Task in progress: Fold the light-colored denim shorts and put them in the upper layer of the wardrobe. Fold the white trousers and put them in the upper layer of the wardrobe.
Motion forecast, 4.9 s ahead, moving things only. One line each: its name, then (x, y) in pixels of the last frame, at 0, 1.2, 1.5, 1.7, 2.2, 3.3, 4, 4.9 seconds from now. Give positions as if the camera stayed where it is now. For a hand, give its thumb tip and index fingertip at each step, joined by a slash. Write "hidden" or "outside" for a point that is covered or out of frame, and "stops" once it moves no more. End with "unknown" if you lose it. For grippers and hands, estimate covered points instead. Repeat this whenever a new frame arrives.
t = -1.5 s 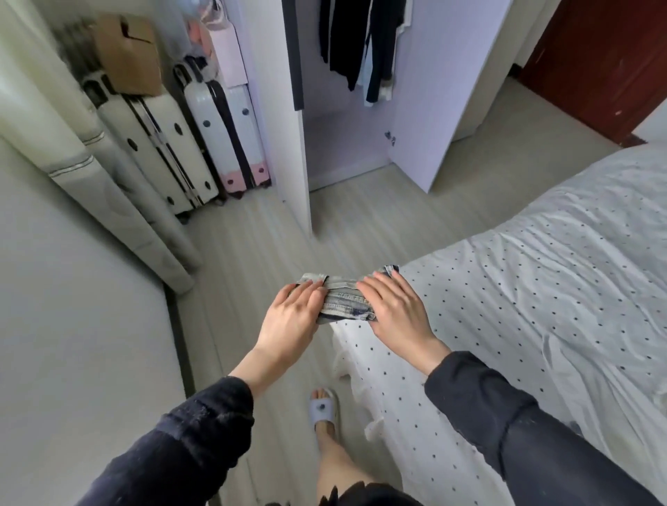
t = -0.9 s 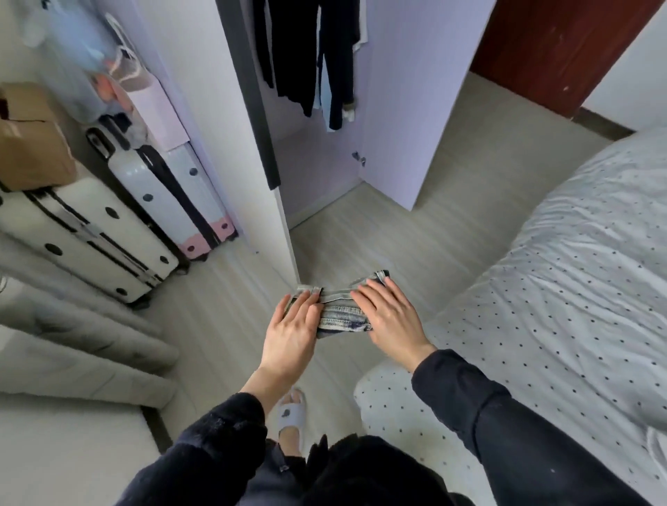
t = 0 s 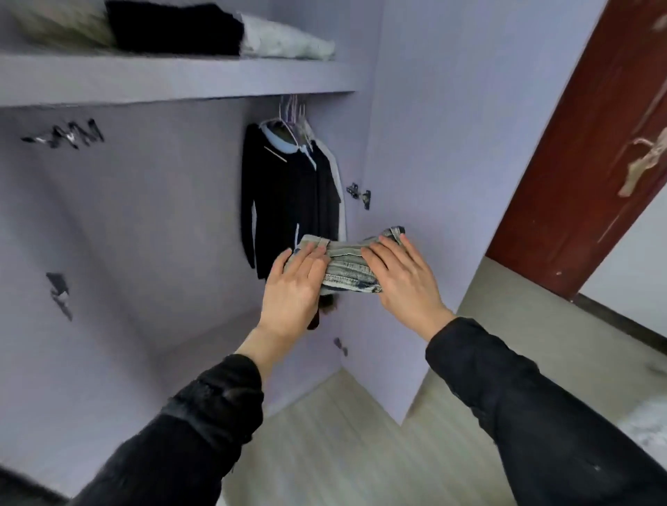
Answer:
folded light denim shorts: (347, 266) outside (28, 19) (35, 24) (42, 17) hidden hidden hidden
left hand: (312, 280)/(320, 257) outside outside (6, 36)/(6, 10) (18, 25)/outside unknown
right hand: (387, 269)/(372, 247) outside (66, 26)/(45, 6) (76, 28)/(60, 17) (62, 12)/(57, 6) unknown

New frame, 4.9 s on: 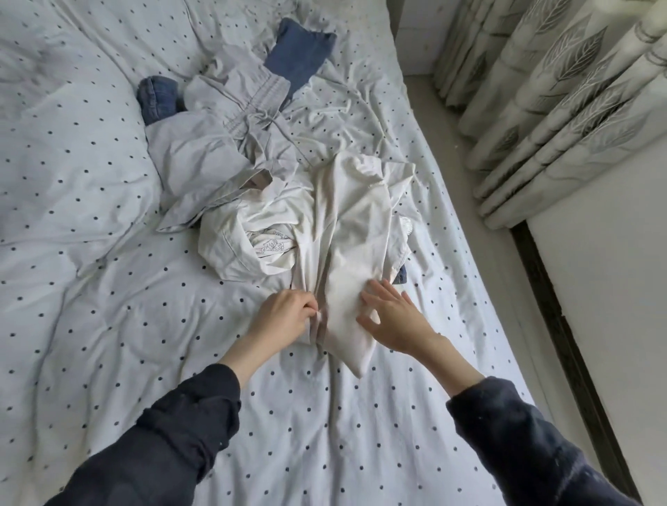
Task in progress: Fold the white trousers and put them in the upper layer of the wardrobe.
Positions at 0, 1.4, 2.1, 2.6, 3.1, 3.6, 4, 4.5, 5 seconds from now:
left hand: (309, 307)/(313, 310) (406, 219)/(476, 176) outside unknown
right hand: (357, 312)/(359, 291) (454, 277)/(466, 261) unknown

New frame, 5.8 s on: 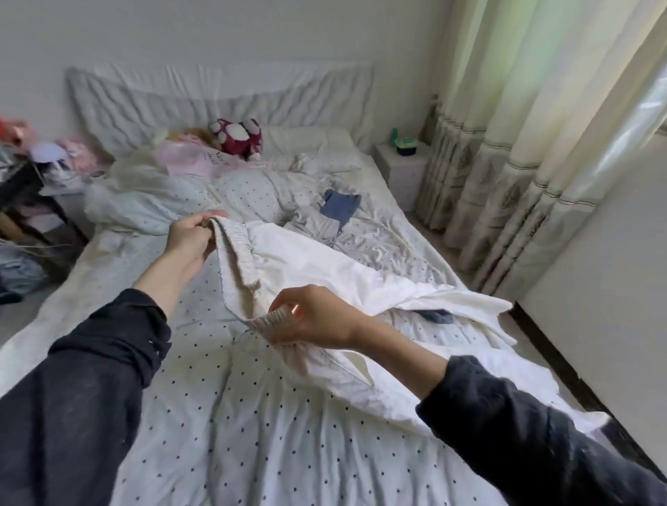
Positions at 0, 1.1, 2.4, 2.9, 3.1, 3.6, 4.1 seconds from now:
left hand: (212, 239)/(223, 215) (348, 356)/(359, 341) (394, 278)/(399, 267) (444, 346)/(446, 328) (441, 353)/(446, 331) (421, 335)/(431, 307) (417, 423)/(407, 398)
right hand: (268, 338)/(268, 312) (414, 327)/(414, 314) (473, 242)/(463, 238) (512, 328)/(489, 317) (509, 346)/(485, 331) (493, 331)/(478, 310) (452, 397)/(445, 367)

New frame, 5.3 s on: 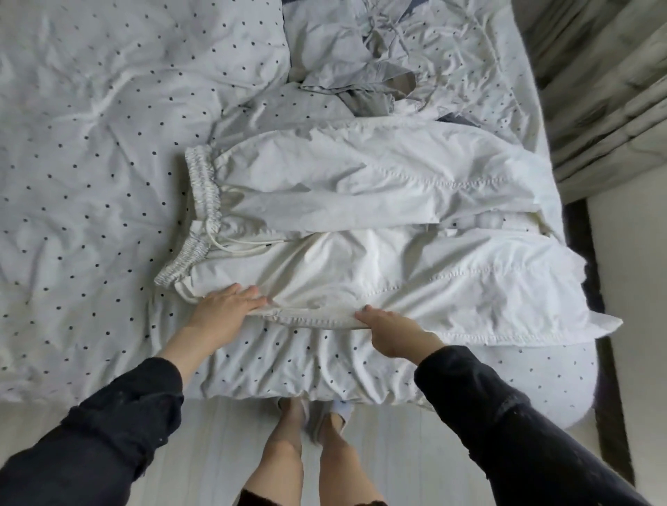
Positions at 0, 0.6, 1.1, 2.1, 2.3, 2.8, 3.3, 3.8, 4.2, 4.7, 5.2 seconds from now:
left hand: (229, 303)/(272, 285) (214, 171)/(236, 150) (263, 136)/(256, 127) (461, 209)/(503, 193) (518, 197)/(522, 197) (539, 146)/(539, 147) (508, 127)/(498, 126) (481, 162)/(478, 147) (441, 162)/(435, 142) (331, 165)/(332, 144) (240, 151)/(233, 130)
right hand: (378, 326)/(356, 313) (425, 155)/(421, 156) (395, 128)/(414, 133) (537, 227)/(523, 223) (538, 226)/(528, 214) (620, 186)/(609, 188) (574, 149)/(566, 151) (517, 160)/(502, 143) (488, 153)/(479, 140) (361, 159)/(357, 138) (306, 146)/(320, 125)

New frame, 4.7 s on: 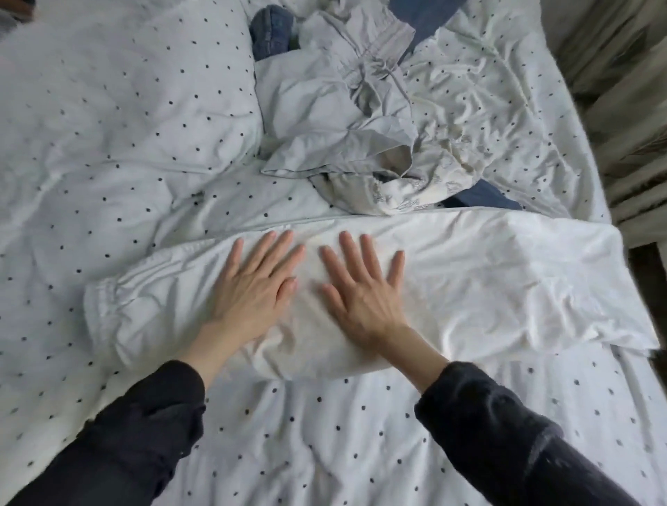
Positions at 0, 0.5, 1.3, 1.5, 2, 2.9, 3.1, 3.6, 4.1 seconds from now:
left hand: (292, 278)/(297, 245) (166, 275)/(166, 239) (105, 300)/(126, 294) (100, 298)/(123, 296) (103, 297)/(121, 287) (27, 210)/(28, 213) (214, 220)/(205, 232) (204, 244)/(221, 229) (206, 271)/(207, 258)
right hand: (325, 283)/(326, 241) (250, 264)/(275, 228) (152, 328)/(169, 278) (156, 326)/(171, 280) (127, 343)/(127, 295) (120, 262)/(118, 222) (272, 224)/(259, 236) (251, 304)/(247, 275) (253, 335)/(258, 262)

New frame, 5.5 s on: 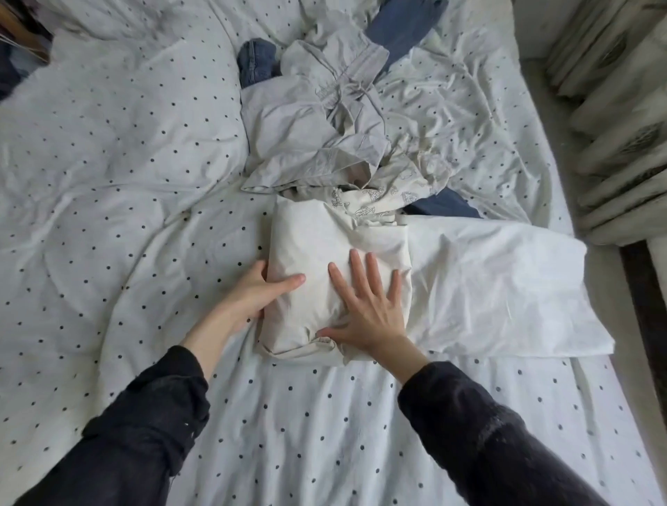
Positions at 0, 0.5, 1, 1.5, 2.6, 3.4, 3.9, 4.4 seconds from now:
left hand: (305, 274)/(283, 266) (289, 235)/(268, 210) (455, 278)/(452, 261) (399, 282)/(381, 265) (500, 313)/(496, 290) (478, 260)/(503, 266) (461, 337)/(485, 301) (464, 308)/(480, 294)
right hand: (317, 330)/(332, 259) (287, 310)/(310, 231) (509, 253)/(516, 242) (430, 297)/(443, 255) (529, 291)/(533, 270) (521, 301)/(533, 279) (506, 374)/(526, 305) (503, 364)/(518, 315)

